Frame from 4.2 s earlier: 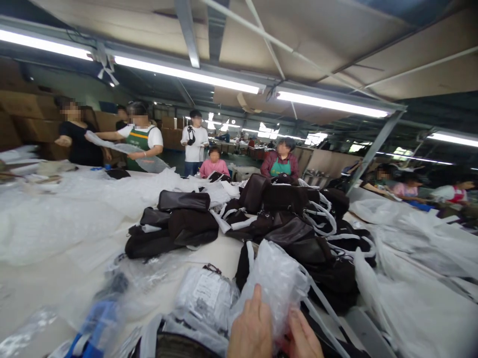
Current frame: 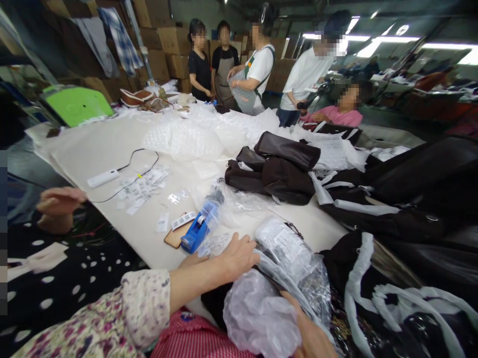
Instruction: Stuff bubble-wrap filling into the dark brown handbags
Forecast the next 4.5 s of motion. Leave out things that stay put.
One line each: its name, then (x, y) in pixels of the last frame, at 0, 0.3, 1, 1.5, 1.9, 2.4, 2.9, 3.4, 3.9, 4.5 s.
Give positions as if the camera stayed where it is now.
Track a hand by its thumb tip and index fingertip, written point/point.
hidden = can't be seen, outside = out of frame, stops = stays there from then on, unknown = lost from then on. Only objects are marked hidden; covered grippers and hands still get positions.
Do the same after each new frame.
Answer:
bubble-wrap filling: (258, 314) (248, 322) (250, 323) (252, 316) (257, 307) (271, 293) (262, 286) (264, 288) (247, 305) (261, 323)
dark brown handbag with wrapped handles: (239, 301) (259, 301) (256, 309) (250, 315) (254, 317) (252, 314) (243, 317) (246, 310) (243, 309) (248, 319)
left hand: (250, 263)/(252, 263) (244, 261)/(249, 259) (234, 273)/(246, 271) (240, 274)/(253, 277) (227, 283)/(252, 266) (253, 311)/(261, 316) (240, 337)/(235, 342) (239, 322)/(246, 311) (233, 350)/(224, 321) (234, 306)/(243, 305)
right hand: (285, 327)/(280, 294) (285, 334)/(267, 302) (273, 352)/(262, 314) (282, 321)/(271, 289) (285, 308)/(273, 297) unknown

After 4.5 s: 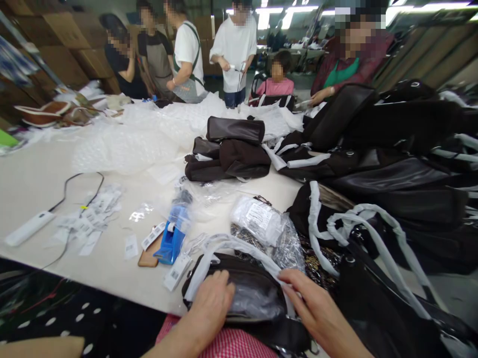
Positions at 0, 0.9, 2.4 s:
bubble-wrap filling: (250, 298) (264, 298) (226, 291)
left hand: (221, 298)/(231, 291) (261, 317)/(255, 284) (302, 331)/(302, 323)
right hand: (285, 287)/(275, 283) (305, 308)/(298, 305) (310, 338)/(299, 313)

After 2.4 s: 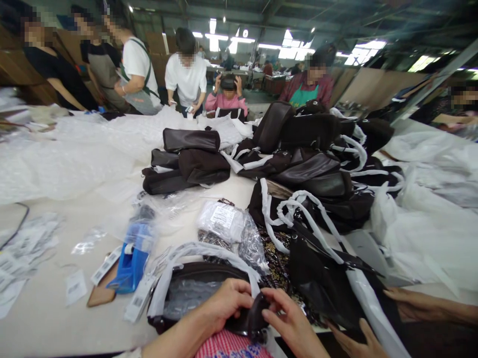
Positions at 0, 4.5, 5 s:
dark brown handbag with wrapped handles: (205, 300) hidden (236, 268)

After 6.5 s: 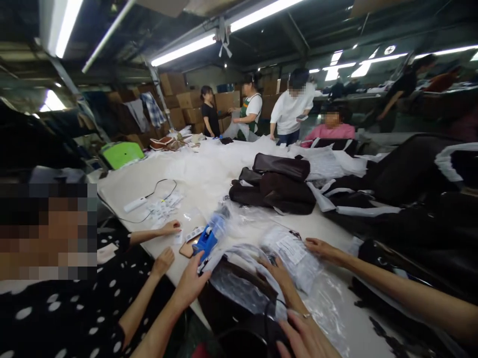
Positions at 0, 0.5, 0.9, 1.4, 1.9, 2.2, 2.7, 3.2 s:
bubble-wrap filling: (239, 289) (267, 290) (273, 287) (265, 300) (259, 298) (258, 289) (249, 280) (246, 285)
dark brown handbag with wrapped handles: (239, 308) (259, 309) (272, 307) (267, 312) (267, 320) (261, 308) (257, 305) (255, 308)
left hand: (207, 271)/(204, 254) (224, 277)/(220, 258) (241, 264)/(240, 243) (227, 259)/(227, 252) (227, 257)/(227, 251) (233, 257)/(228, 242) (295, 308)/(307, 323) (304, 323)/(312, 330)

